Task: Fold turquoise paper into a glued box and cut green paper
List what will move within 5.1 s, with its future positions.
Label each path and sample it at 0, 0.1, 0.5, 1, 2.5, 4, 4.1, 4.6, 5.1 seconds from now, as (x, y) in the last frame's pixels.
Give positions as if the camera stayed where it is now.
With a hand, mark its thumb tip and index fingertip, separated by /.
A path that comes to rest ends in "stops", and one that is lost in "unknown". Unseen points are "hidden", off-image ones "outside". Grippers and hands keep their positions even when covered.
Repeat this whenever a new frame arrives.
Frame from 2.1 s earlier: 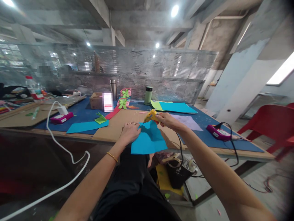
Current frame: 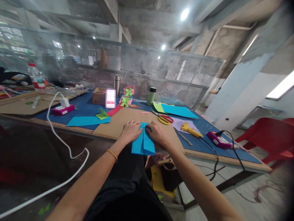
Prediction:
left hand: (142, 128)/(141, 127) (142, 128)/(142, 127) (143, 127)/(144, 124) (145, 127)/(145, 124) (140, 123)/(145, 124) (137, 151)/(144, 136) (138, 150)/(145, 135) (139, 142)/(145, 128) (134, 147)/(146, 135)
right hand: (147, 128)/(146, 128) (147, 128)/(146, 128) (147, 129)/(147, 128) (150, 133)/(145, 133) (150, 130)/(145, 128) (150, 134)/(145, 133) (150, 135)/(145, 133) (151, 139)/(146, 132) (154, 137)/(148, 133)

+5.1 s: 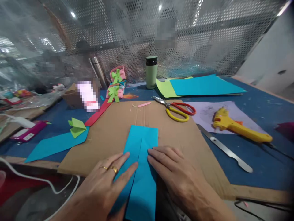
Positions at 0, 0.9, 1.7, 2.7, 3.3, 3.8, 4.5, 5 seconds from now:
folded turquoise paper box: (139, 171) (139, 160) (138, 169) (149, 189) (151, 194) (151, 185) stops
left hand: (119, 193)/(139, 165) (123, 181)/(138, 167) (137, 136)/(135, 130) (153, 141)/(146, 128) (154, 132)/(149, 138) (147, 125)/(143, 130) (148, 125)/(143, 132) (149, 126)/(144, 133)
right hand: (155, 172)/(143, 159) (149, 182)/(143, 161) (151, 181)/(141, 170) (155, 137)/(154, 131) (155, 144)/(158, 142) (163, 136)/(165, 136) (159, 154)/(156, 150) (157, 152)/(158, 160)

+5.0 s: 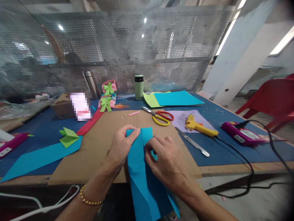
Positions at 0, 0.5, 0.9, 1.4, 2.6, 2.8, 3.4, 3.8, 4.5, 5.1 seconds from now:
folded turquoise paper box: (145, 174) (145, 174) (145, 174) (145, 174) (136, 173) (135, 178) (136, 182) (135, 182) (138, 182) (138, 178)
left hand: (141, 128)/(137, 135) (141, 129)/(138, 136) (141, 129)/(138, 136) (142, 129)/(138, 136) (134, 131)/(131, 130) (128, 137)/(127, 132) (123, 148)/(129, 145) (114, 149)/(121, 152) (113, 148)/(120, 145) (113, 145)/(117, 144)
right hand: (148, 148)/(148, 154) (148, 147)/(148, 153) (148, 147)/(148, 154) (148, 147)/(148, 154) (159, 139)/(159, 144) (151, 151)/(146, 153) (133, 151)/(136, 148) (132, 155)/(124, 158) (122, 153)/(118, 153) (120, 156)/(119, 151)

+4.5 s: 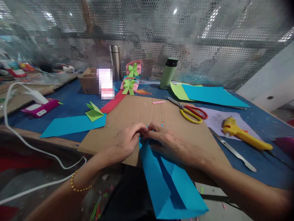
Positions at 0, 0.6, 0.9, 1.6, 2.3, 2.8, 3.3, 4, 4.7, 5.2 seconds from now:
folded turquoise paper box: (167, 177) (168, 174) (167, 176) (164, 176) (164, 176) (166, 176) (165, 177) (164, 162) (167, 164) (154, 163)
left hand: (139, 134)/(147, 133) (141, 131)/(145, 131) (135, 145)/(141, 145) (137, 152)/(139, 153) (137, 151)/(138, 152) (137, 153)/(138, 151) (138, 142)/(146, 151) (145, 139)/(150, 147) (152, 135)/(158, 138) (160, 138)/(155, 138)
right hand: (149, 143)/(144, 141) (147, 145)/(145, 139) (148, 148)/(142, 139) (149, 149)/(143, 140) (147, 150)/(144, 141) (145, 151)/(143, 140) (146, 151)/(146, 140) (171, 143)/(161, 145) (175, 140)/(169, 145) (177, 143)/(168, 142)

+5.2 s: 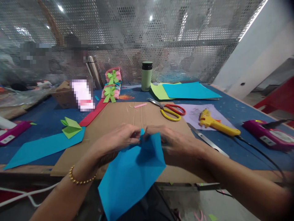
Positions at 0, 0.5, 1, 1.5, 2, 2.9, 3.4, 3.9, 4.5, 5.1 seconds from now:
folded turquoise paper box: (133, 171) (145, 171) (143, 172) (140, 171) (139, 169) (141, 161) (138, 165) (139, 152) (139, 146) (152, 150)
left hand: (140, 142)/(136, 143) (145, 146)/(137, 142) (144, 147)/(141, 141) (143, 147)/(141, 141) (134, 145)/(134, 145) (146, 149)/(139, 144) unknown
right hand: (153, 146)/(144, 146) (152, 149)/(145, 143) (152, 139)/(147, 137) (153, 138)/(145, 136) (164, 172)/(153, 172) (171, 154)/(161, 153) (130, 120)/(139, 142) (134, 121)/(140, 133) (127, 133)/(139, 140) (139, 139)/(136, 132)

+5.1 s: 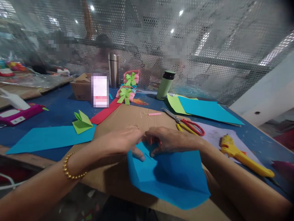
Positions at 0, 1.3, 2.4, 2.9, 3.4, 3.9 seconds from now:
folded turquoise paper box: (167, 172) (160, 179) (162, 186) (157, 190) (163, 200) (161, 194)
left hand: (145, 161)/(137, 144) (145, 160)/(141, 153) (140, 157)/(139, 153) (141, 172)/(143, 156) (147, 178)/(138, 159) (147, 165)/(144, 157)
right hand: (152, 153)/(149, 144) (152, 158)/(153, 153) (154, 164)/(150, 156) (153, 169)/(150, 163) (153, 166)/(150, 164) (153, 165)/(150, 156)

